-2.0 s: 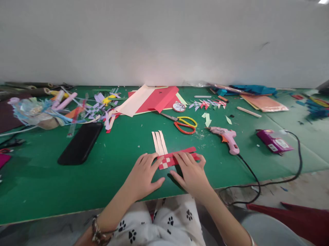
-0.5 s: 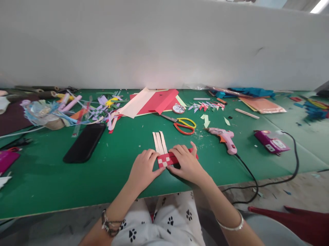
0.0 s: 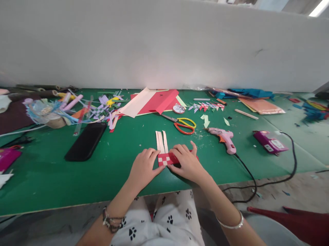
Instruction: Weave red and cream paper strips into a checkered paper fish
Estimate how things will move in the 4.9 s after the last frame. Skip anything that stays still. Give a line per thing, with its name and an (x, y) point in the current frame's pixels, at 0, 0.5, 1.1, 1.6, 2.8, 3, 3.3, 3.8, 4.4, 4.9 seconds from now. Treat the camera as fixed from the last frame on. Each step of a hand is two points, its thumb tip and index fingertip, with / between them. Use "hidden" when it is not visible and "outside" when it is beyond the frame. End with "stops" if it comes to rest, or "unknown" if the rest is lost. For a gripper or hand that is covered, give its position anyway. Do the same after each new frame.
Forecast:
pink hot glue gun: (225, 136) (225, 136) (225, 136) (225, 136) (225, 136) (225, 136) (225, 136) (225, 136) (225, 136) (230, 131)
left hand: (162, 165)/(160, 154) (165, 170)/(166, 157) (171, 173)/(170, 162) (170, 175)/(171, 162) (172, 176)/(170, 160) (172, 176)/(170, 159) (171, 176)/(170, 160) (173, 167)/(170, 156) (157, 152)/(161, 155) (150, 151)/(151, 160)
right hand: (168, 163)/(169, 156) (191, 157)/(188, 154) (185, 162)/(182, 157) (193, 154)/(187, 150) (189, 155)/(189, 155) (189, 156)/(190, 153) (191, 157)/(188, 156) (178, 152)/(174, 150) (230, 146)/(238, 145) (229, 143)/(231, 140)

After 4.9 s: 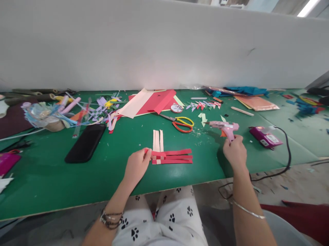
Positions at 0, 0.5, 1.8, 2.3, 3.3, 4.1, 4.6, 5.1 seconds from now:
pink hot glue gun: (227, 128) (196, 146) (194, 149) (203, 149) (229, 145) (224, 136) stops
left hand: (149, 150)/(151, 159) (149, 150)/(151, 157) (149, 151)/(150, 155) (150, 150)/(150, 156) (150, 151)/(150, 156) (160, 154)/(164, 153) (162, 161)/(167, 157) (162, 164)/(166, 159)
right hand: (227, 139)/(228, 136) (195, 157)/(201, 151) (200, 158)/(201, 152) (208, 159)/(210, 153) (226, 156)/(232, 151) (163, 151)/(157, 148) (187, 151)/(182, 149) (187, 153)/(182, 153)

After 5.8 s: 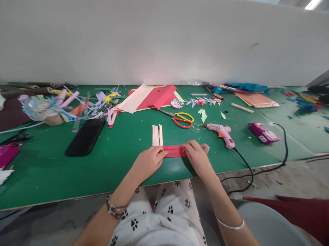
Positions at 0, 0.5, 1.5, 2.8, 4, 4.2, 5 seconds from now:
red and cream woven paper strips: (167, 150) (166, 149) (168, 150) (167, 143) (168, 143) (166, 143) (160, 144)
pink hot glue gun: (223, 131) (223, 131) (223, 131) (222, 131) (228, 129) (221, 129) (184, 140)
left hand: (162, 158)/(166, 154) (162, 158)/(166, 154) (160, 157)/(165, 155) (164, 154)/(165, 142) (167, 151)/(165, 154) (163, 148)/(163, 150) (148, 148)/(155, 145)
right hand: (189, 146)/(181, 148) (171, 159)/(169, 153) (181, 160)/(181, 152) (219, 138)/(226, 135) (226, 138)/(229, 134) (216, 139)/(221, 135) (186, 150)/(187, 143)

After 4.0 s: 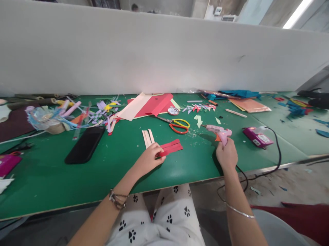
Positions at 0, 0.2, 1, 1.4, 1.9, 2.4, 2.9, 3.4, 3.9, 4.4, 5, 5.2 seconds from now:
red and cream woven paper strips: (164, 148) (163, 149) (157, 150) (156, 150) (157, 150) (157, 150) (157, 150) (158, 150) (159, 150) (159, 150) (155, 149) (156, 149)
pink hot glue gun: (222, 133) (215, 134) (180, 145) (179, 145) (180, 145) (185, 144) (191, 143) (197, 142) (203, 141) (217, 134) (218, 139) (218, 139)
left hand: (164, 157)/(162, 159) (159, 154)/(160, 156) (146, 153)/(152, 150) (145, 151)/(152, 149) (144, 151)/(151, 149) (144, 151)/(151, 148) (144, 151)/(151, 149) (145, 151)/(151, 150) (145, 151)/(150, 152) (145, 151)/(150, 152) (151, 153)/(153, 151) (153, 157)/(153, 153)
right hand: (221, 143)/(224, 138) (211, 143)/(216, 140) (182, 155)/(184, 148) (182, 154)/(183, 148) (185, 153)/(184, 147) (191, 153)/(190, 146) (197, 151)/(196, 146) (202, 150)/(202, 145) (208, 150)/(208, 144) (212, 142)/(218, 142) (151, 156)/(151, 149) (159, 147)/(156, 147)

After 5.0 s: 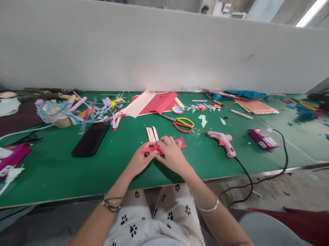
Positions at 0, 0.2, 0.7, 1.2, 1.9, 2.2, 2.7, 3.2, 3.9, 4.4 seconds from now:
left hand: (156, 150)/(157, 148) (156, 154)/(157, 150) (157, 156)/(161, 154) stops
right hand: (155, 153)/(154, 147) (163, 144)/(159, 144) (183, 142)/(179, 139) (187, 140)/(183, 139) (188, 141)/(181, 139) (189, 140)/(181, 138) (174, 155)/(165, 152) (181, 155)/(171, 150) (184, 153)/(176, 148) (183, 158)/(174, 152)

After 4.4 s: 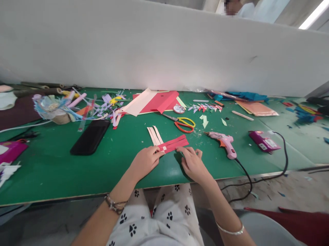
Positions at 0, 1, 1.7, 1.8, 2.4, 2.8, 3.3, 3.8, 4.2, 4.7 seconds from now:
red and cream woven paper strips: (165, 146) (165, 145) (164, 145) (164, 145) (165, 145) (165, 146) (164, 146) (169, 142) (155, 126) (124, 101)
left hand: (157, 157)/(164, 154) (157, 157)/(164, 155) (158, 157)/(163, 155) (158, 157)/(163, 155) (158, 157)/(163, 155) (158, 156)/(163, 155) (155, 150)/(151, 143) (162, 145)/(160, 147) (147, 123)/(145, 124) (118, 95)/(115, 95)
right hand: (184, 158)/(175, 152) (188, 157)/(178, 148) (189, 153)/(182, 147) (190, 152)/(184, 147) (175, 160)/(169, 154) (187, 153)/(184, 147) (184, 156)/(182, 150) (186, 158)/(183, 151) (195, 136)/(192, 133) (185, 105)/(181, 105)

